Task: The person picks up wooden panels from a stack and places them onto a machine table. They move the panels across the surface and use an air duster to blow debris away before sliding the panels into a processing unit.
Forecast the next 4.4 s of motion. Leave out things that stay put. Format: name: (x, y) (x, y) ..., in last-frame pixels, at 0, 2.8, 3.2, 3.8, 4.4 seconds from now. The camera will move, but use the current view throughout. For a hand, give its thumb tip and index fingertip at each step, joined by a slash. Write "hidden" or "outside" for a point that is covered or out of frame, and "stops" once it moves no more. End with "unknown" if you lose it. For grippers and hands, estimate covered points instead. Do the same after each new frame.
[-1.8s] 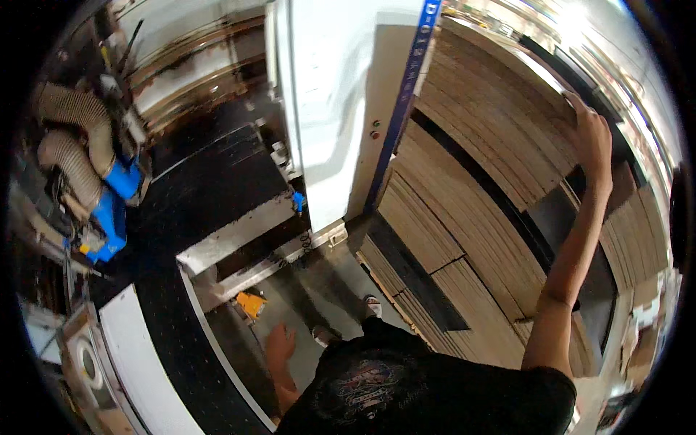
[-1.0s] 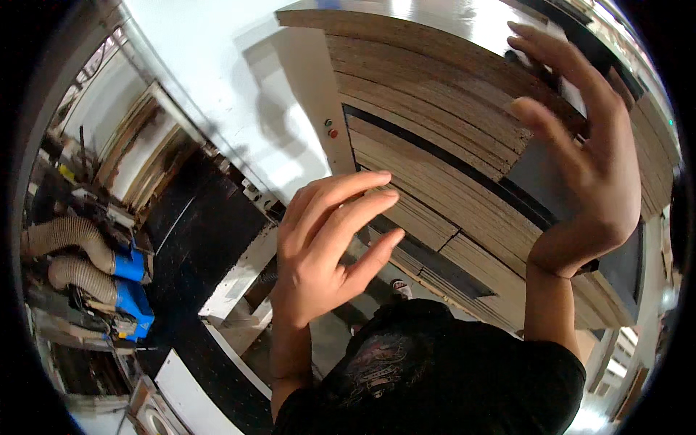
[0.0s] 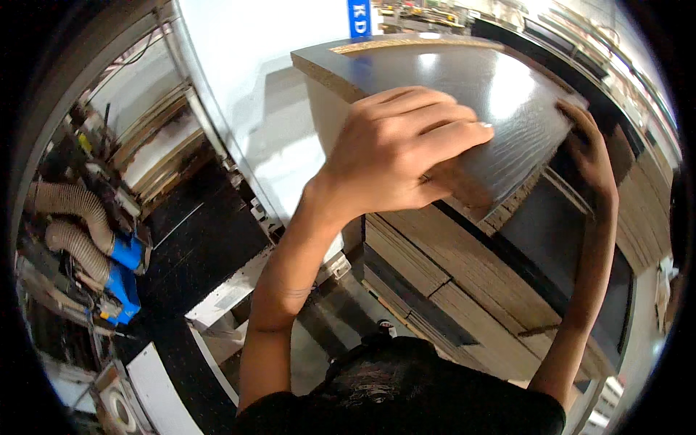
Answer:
black framed wooden panel: (457, 92) (234, 338) (224, 404) (207, 428) (188, 434)
left hand: (453, 166)/(483, 136) (152, 363)/(138, 334) outside/(179, 426) outside outside

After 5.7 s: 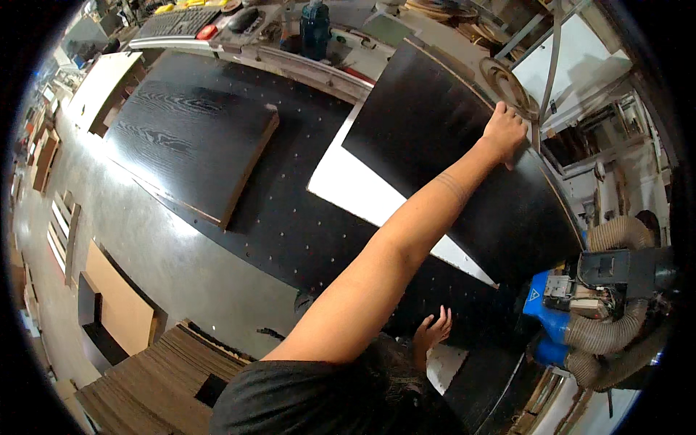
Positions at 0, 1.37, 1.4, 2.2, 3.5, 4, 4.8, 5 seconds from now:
black framed wooden panel: (462, 163) (429, 261) (429, 257) (431, 211) (458, 226) (460, 226) (467, 235) (470, 234)
white flat panel: (359, 190) (359, 190) (359, 190) (339, 143) (387, 159) stops
left hand: (516, 153)/(524, 120) (374, 296)/(397, 278) (373, 293)/(396, 275) (320, 186)/(297, 168) (370, 210)/(357, 192) (376, 215)/(361, 195) (366, 205)/(350, 188) (369, 187)/(352, 172)
right hand: (433, 316)/(443, 308) (457, 329)/(443, 319) (456, 324)/(441, 316) (483, 274)/(499, 278) (484, 286)/(495, 305) (488, 290)/(495, 304) (484, 288)/(491, 301) (485, 284)/(491, 296)

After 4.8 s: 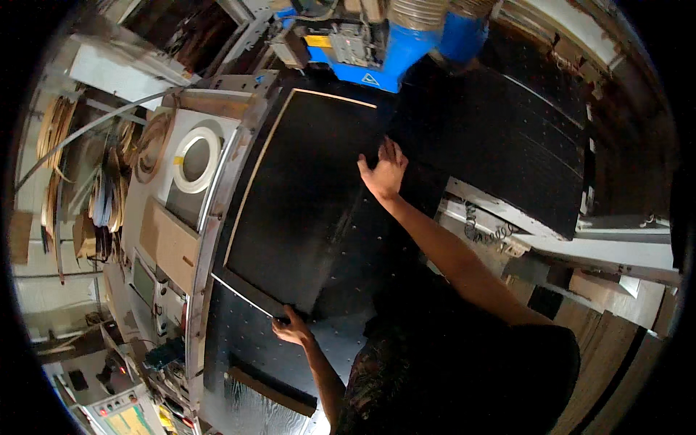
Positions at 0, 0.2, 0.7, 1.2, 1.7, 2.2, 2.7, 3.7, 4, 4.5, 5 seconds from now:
black framed wooden panel: (299, 196) (299, 188) (295, 186) (296, 190) (289, 193) (289, 194) (294, 203) (312, 202) (312, 202) (293, 205) (292, 201)
left hand: (286, 305)/(276, 316) (271, 300)/(263, 311) (268, 300)/(260, 311) (297, 308)/(264, 311) (295, 306)/(269, 320) (301, 303)/(274, 313) (306, 304)/(279, 313) (310, 306)/(282, 315) (309, 306)/(282, 314) (308, 303)/(276, 308) (305, 304)/(283, 306)
right hand: (363, 158)/(383, 142) (357, 161)/(375, 144) (343, 157)/(362, 138) (356, 153)/(365, 137) (361, 153)/(367, 136) (377, 138)/(387, 123) (371, 113)/(380, 101) (320, 82)/(348, 69) (324, 80)/(350, 64) (359, 121)/(364, 98) (374, 145)/(380, 128)

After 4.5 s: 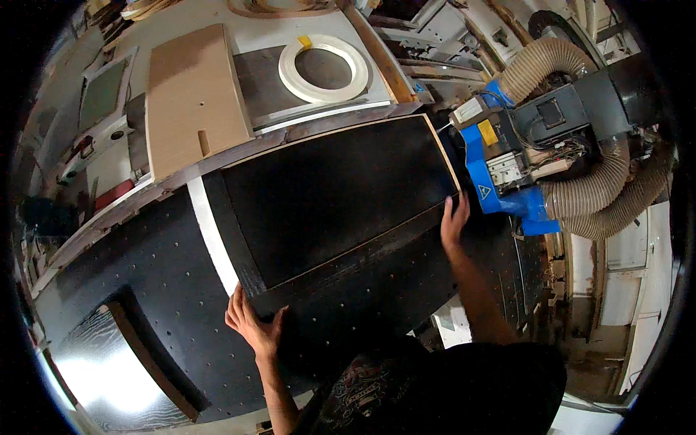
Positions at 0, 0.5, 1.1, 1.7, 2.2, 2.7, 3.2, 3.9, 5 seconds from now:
black framed wooden panel: (335, 201) (334, 194) (333, 195) (331, 187) (331, 187) (333, 181) (343, 182) (429, 160) (429, 160)
left hand: (284, 307)/(244, 287) (276, 304)/(260, 293) (278, 304)/(253, 298) (277, 301)/(244, 293) (282, 301)/(246, 291) (282, 299)/(247, 288) (272, 294)/(239, 286) (318, 313)/(310, 308) (388, 332)/(393, 320)
right hand: (445, 201)/(461, 191) (434, 224)/(444, 217) (424, 230)/(443, 216) (453, 202)/(451, 201) (403, 235)/(419, 225) (402, 235)/(419, 223) (407, 335)/(413, 321) (494, 410)/(493, 410) (425, 358)/(419, 354)

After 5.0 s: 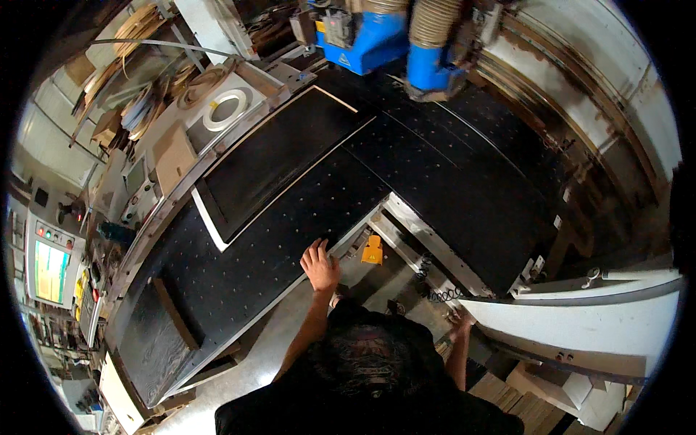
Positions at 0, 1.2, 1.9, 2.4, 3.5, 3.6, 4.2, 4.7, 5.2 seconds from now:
blue air duster gun with coiled hose: hidden hidden (431, 325) (369, 323) (414, 274) (422, 274) (466, 281) (504, 265) (516, 271)
left hand: (332, 256)/(324, 240) (330, 268)/(320, 241) (336, 274)/(323, 243) (375, 338)/(375, 298) (359, 327)/(377, 329) (363, 331)/(377, 334) (407, 369)/(418, 370) (413, 370)/(424, 369) (407, 378)/(409, 379)
right hand: (461, 306)/(457, 304) (482, 295)/(490, 286) (443, 322)/(438, 324) (378, 306)/(379, 320) (404, 290)/(399, 293) (412, 289)/(403, 293) (450, 272)/(447, 263) (497, 260)/(493, 229) (504, 262)/(499, 236)

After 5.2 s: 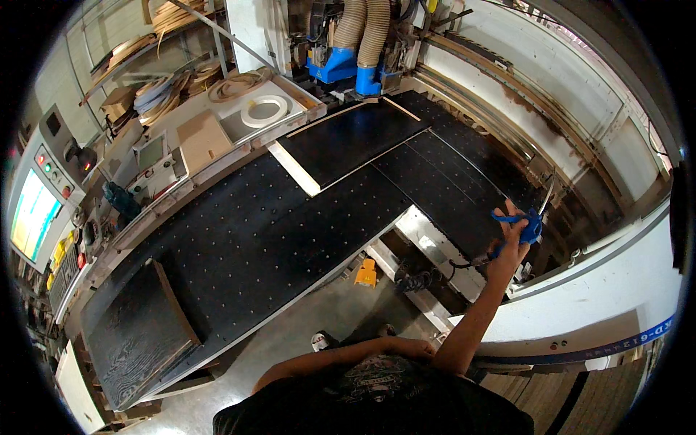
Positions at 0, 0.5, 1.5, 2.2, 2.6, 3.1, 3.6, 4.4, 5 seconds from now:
blue air duster gun with coiled hose: (531, 227) (555, 241) (564, 257) (563, 261) (445, 298) (473, 294) (403, 323) (421, 302) (445, 287)
left hand: (433, 362)/(432, 366) (433, 362)/(427, 365) (428, 370)/(430, 370) (425, 368)/(430, 368) (372, 298)/(379, 292) (293, 274)/(282, 259) (294, 268)/(284, 255) stops
right hand: (525, 218)/(516, 210) (552, 230)/(545, 217) (562, 247)/(555, 238) (561, 253)/(554, 242) (438, 297)/(439, 296) (461, 288)/(458, 298) (393, 329)/(403, 329) (409, 300)/(417, 309) (432, 285)/(435, 298)

